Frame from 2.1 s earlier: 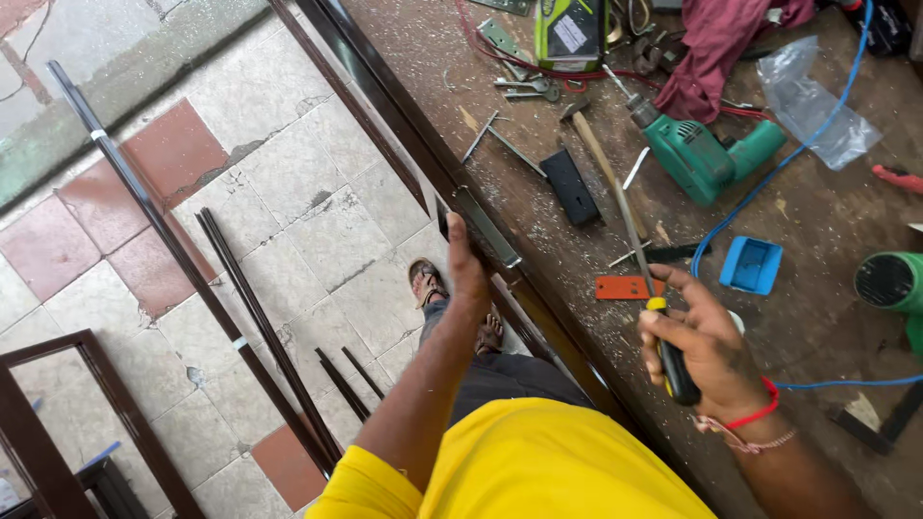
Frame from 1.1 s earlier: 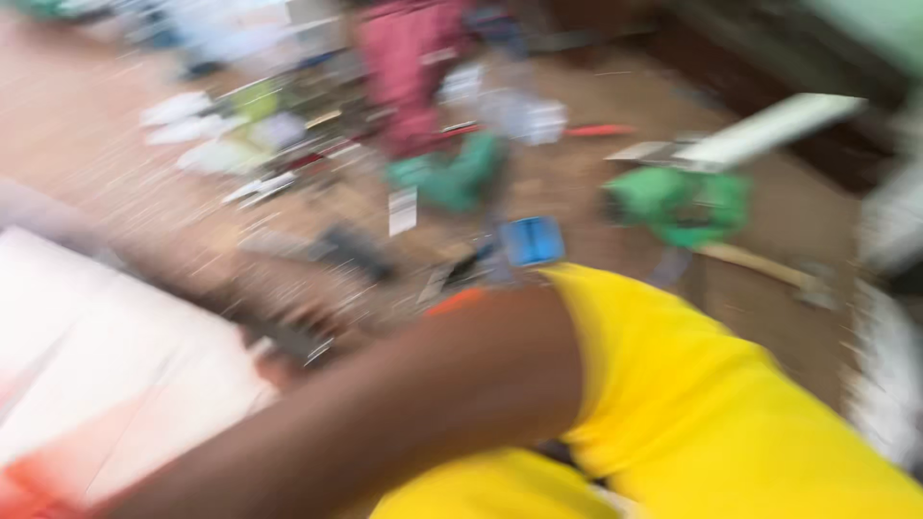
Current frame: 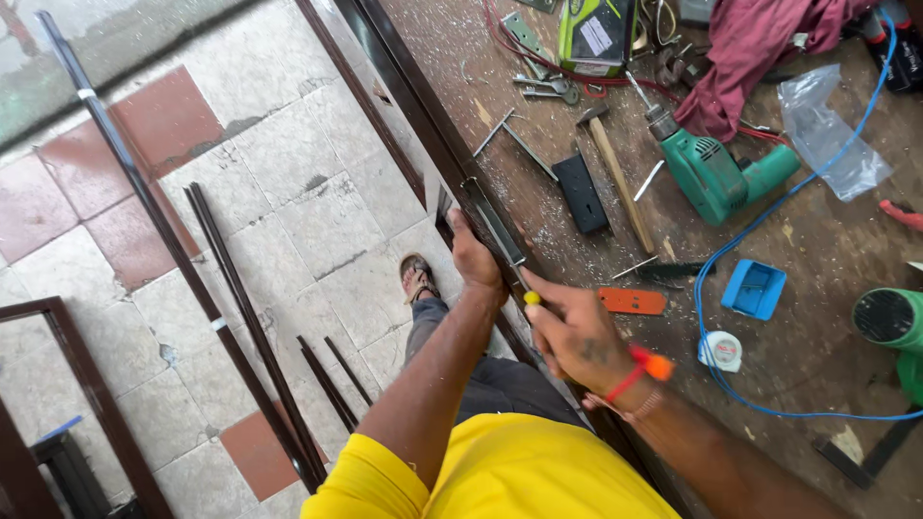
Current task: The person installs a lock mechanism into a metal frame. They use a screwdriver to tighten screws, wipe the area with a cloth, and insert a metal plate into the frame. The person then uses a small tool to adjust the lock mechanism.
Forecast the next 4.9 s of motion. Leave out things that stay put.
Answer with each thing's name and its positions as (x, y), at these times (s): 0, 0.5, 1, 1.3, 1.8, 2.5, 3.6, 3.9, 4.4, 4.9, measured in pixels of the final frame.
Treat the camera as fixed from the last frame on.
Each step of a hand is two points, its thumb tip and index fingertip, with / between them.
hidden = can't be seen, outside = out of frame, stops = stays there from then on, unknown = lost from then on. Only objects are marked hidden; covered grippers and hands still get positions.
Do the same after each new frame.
flat file with yellow and black handle: (525, 287) (547, 306) (509, 258) (507, 256) (682, 231) (688, 217) stops
maroon cloth: (750, 50) (750, 50) (750, 50) (750, 50) (750, 50) (750, 50) (594, 162) (614, 137) (598, 136) (584, 143)
left hand: (450, 212)/(502, 214) (451, 212)/(498, 212) (453, 214)/(497, 213) (450, 210)/(489, 209) (450, 210)/(478, 209) (364, 309)/(366, 304) (509, 296)/(499, 273) (459, 214)/(458, 211) (476, 227)/(484, 223) (457, 241)/(452, 225)
right hand: (548, 326)/(532, 286) (542, 317)/(526, 278) (529, 293)/(515, 254) (523, 289)/(510, 251) (680, 258)/(688, 220) (760, 150)/(755, 110) (521, 282)/(515, 252) (481, 205)/(482, 189) (502, 222)/(501, 213) (513, 185)/(495, 165)

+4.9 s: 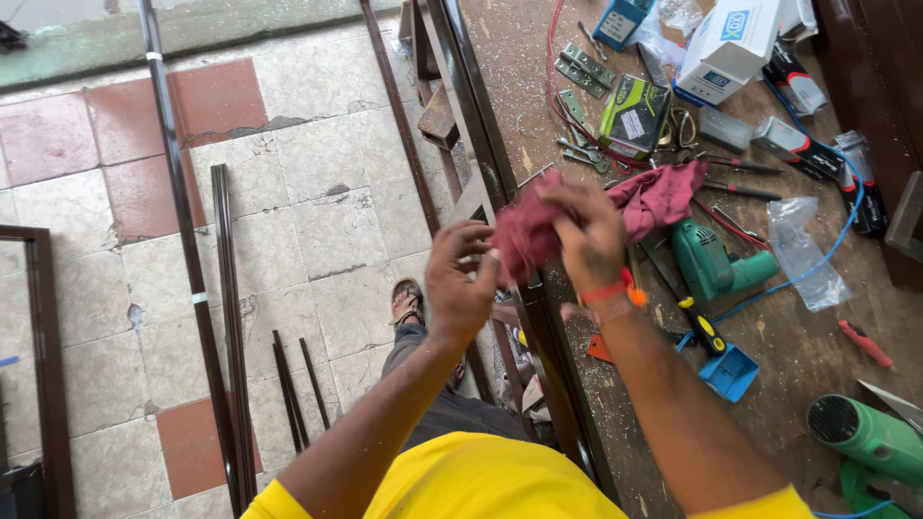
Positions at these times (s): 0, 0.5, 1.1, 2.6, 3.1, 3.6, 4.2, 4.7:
maroon cloth: (606, 209) (591, 222) (673, 146) stops
black rectangular lock plate: (597, 252) (597, 252) (597, 252) (524, 221) (523, 221) (529, 233) stops
left hand: (494, 254)/(492, 239) (410, 309)/(410, 299) (446, 229)/(472, 203) (475, 277)/(473, 265) (459, 286)/(457, 276) (514, 209)/(529, 197) (510, 214)/(529, 198) (512, 218)/(529, 200)
right hand: (550, 221)/(540, 200) (534, 317)/(533, 308) (474, 297)/(484, 218) (528, 265)/(533, 214) (529, 266)/(538, 218) (531, 270)/(550, 247) stops

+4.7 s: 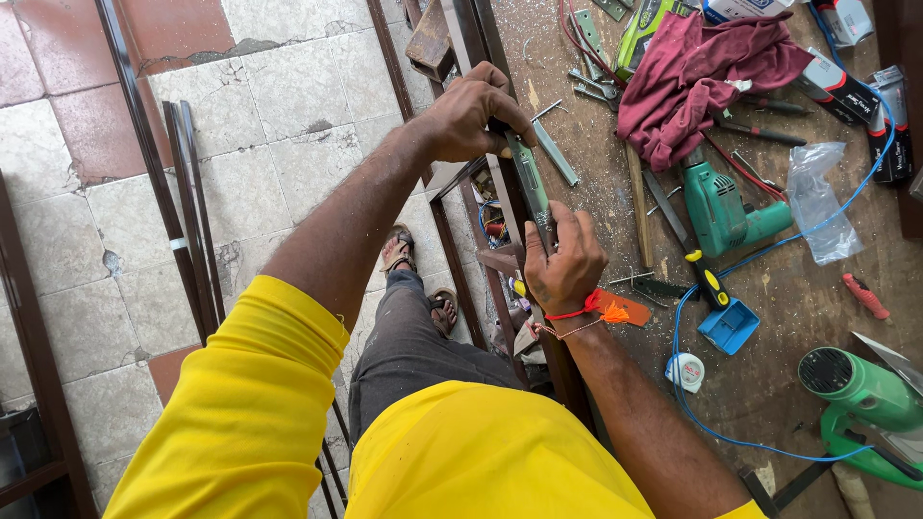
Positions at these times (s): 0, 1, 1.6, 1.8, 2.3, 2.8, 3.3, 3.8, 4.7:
flat file with yellow and black handle: (687, 245) (691, 245) (643, 283) (650, 276) (574, 289) (582, 294) (583, 294) (571, 265) (569, 251)
black rectangular lock plate: (529, 176) (607, 181) stops
left hand: (513, 162)/(533, 141) (449, 250)/(452, 240) (524, 229)/(509, 206) (540, 299)/(511, 234) (547, 227)/(532, 195) (555, 235)/(525, 195) (550, 231)/(521, 206) (537, 214)/(527, 216) (537, 214)/(527, 211)
right hand: (532, 219)/(552, 201) (683, 251)/(695, 243) (667, 324)/(641, 301) (654, 322)/(630, 290) (580, 330)/(575, 284) (596, 330)/(585, 295) (595, 329)/(586, 297) (581, 304)/(571, 273) (576, 286)/(567, 257)

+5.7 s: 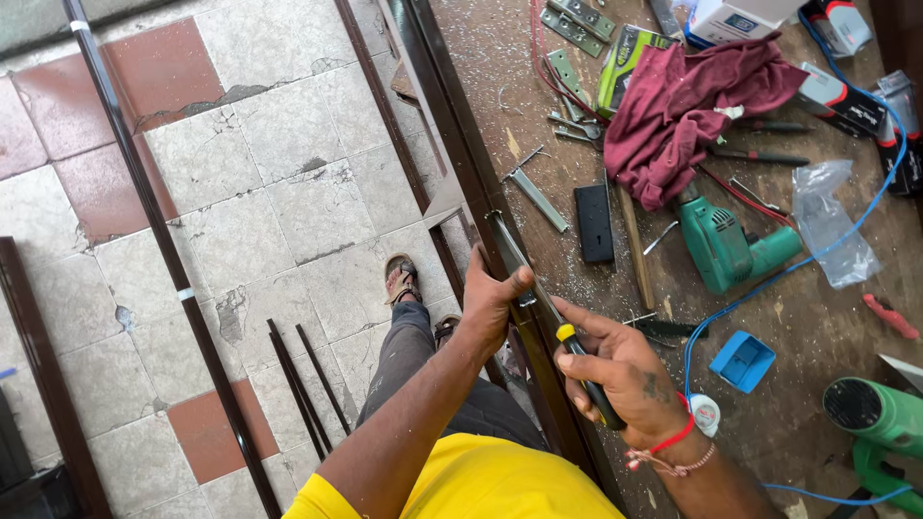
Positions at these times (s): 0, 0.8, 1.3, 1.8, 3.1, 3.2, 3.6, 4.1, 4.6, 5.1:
flat file with yellow and black handle: (557, 317) (558, 325) (592, 332) (599, 305) (597, 278) (572, 268) (549, 303) (542, 314) (533, 308) (557, 347)
left hand: (528, 272)/(506, 246) (522, 271)/(505, 249) (481, 244)/(510, 241) (506, 241)/(511, 230) (488, 236)/(511, 227) (489, 234)/(513, 226) (491, 233)/(512, 233) (481, 234)/(523, 245) (471, 235)/(515, 246) (470, 238)/(516, 252)
right hand: (565, 363)/(554, 307) (560, 362)/(548, 304) (606, 373)/(591, 316) (625, 342)/(581, 291) (620, 316)/(578, 274) (601, 319)/(567, 272) (554, 340)/(540, 303) (554, 350)/(535, 294) (544, 331)/(527, 289) (568, 380)/(552, 336)

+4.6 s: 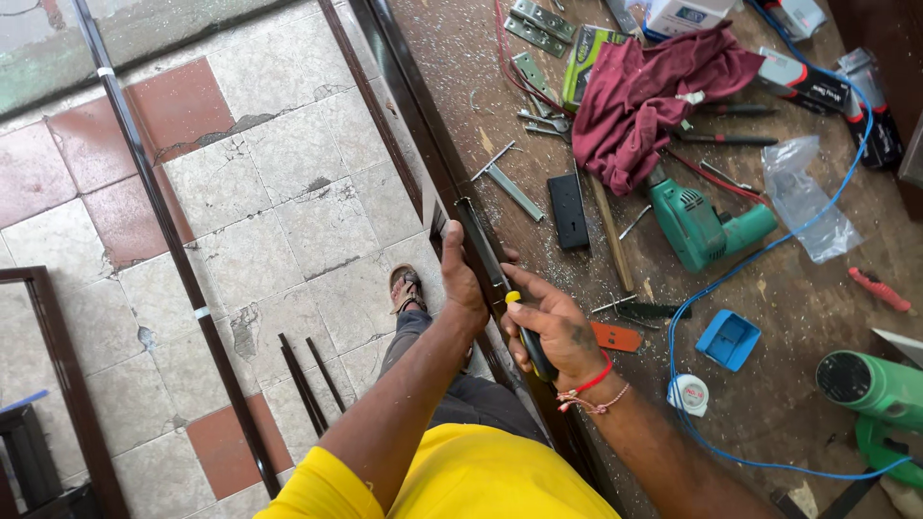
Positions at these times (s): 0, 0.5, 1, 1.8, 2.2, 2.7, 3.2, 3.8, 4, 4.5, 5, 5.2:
flat file with yellow and black handle: (508, 288) (532, 321) (522, 316) (515, 313) (580, 281) (509, 307) (505, 288) (522, 307) (505, 281) (515, 287) (536, 330) (539, 336)
right hand: (516, 308)/(503, 273) (539, 352)/(528, 315) (536, 355)/(526, 322) (513, 335)/(506, 301) (560, 326)/(559, 280) (507, 339)/(504, 294) (507, 318)/(501, 278) (532, 339)/(521, 303) (518, 322)/(510, 283) (523, 321)/(514, 288) (536, 350)/(527, 317) (540, 354)/(530, 324)

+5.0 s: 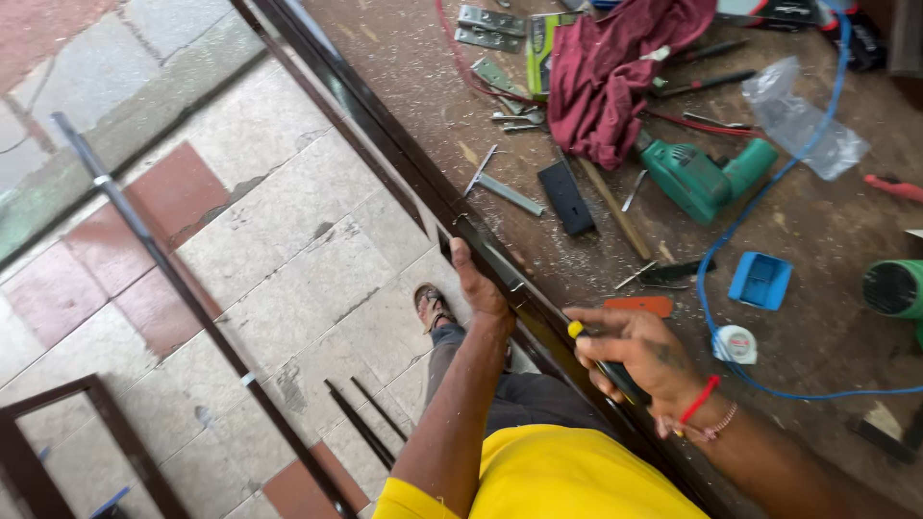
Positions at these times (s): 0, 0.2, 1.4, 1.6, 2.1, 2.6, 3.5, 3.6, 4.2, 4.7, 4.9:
flat file with yellow and black handle: (565, 319) (569, 323) (544, 316) (508, 284) (625, 320) (697, 225) stops
maroon cloth: (613, 72) (613, 72) (613, 72) (613, 72) (613, 72) (613, 72) (544, 230) (547, 239) outside (682, 33) (682, 33)
left hand: (451, 247)/(495, 245) (451, 244)/(498, 242) (450, 244)/(499, 240) (449, 248)/(494, 241) (448, 245)/(498, 242) (445, 290)/(451, 290) (378, 394)/(381, 393) (376, 395)/(380, 394) (388, 384)/(390, 382) (437, 341)/(439, 336) (478, 283)/(469, 277)
right hand: (571, 337)/(554, 306) (576, 339)/(558, 313) (534, 317)/(516, 285) (527, 310)/(510, 277) (630, 339)/(613, 305) (573, 217)/(600, 191) (511, 301)/(502, 284) (482, 268)/(475, 261) outside (547, 206)/(571, 180) (547, 203)/(563, 164)

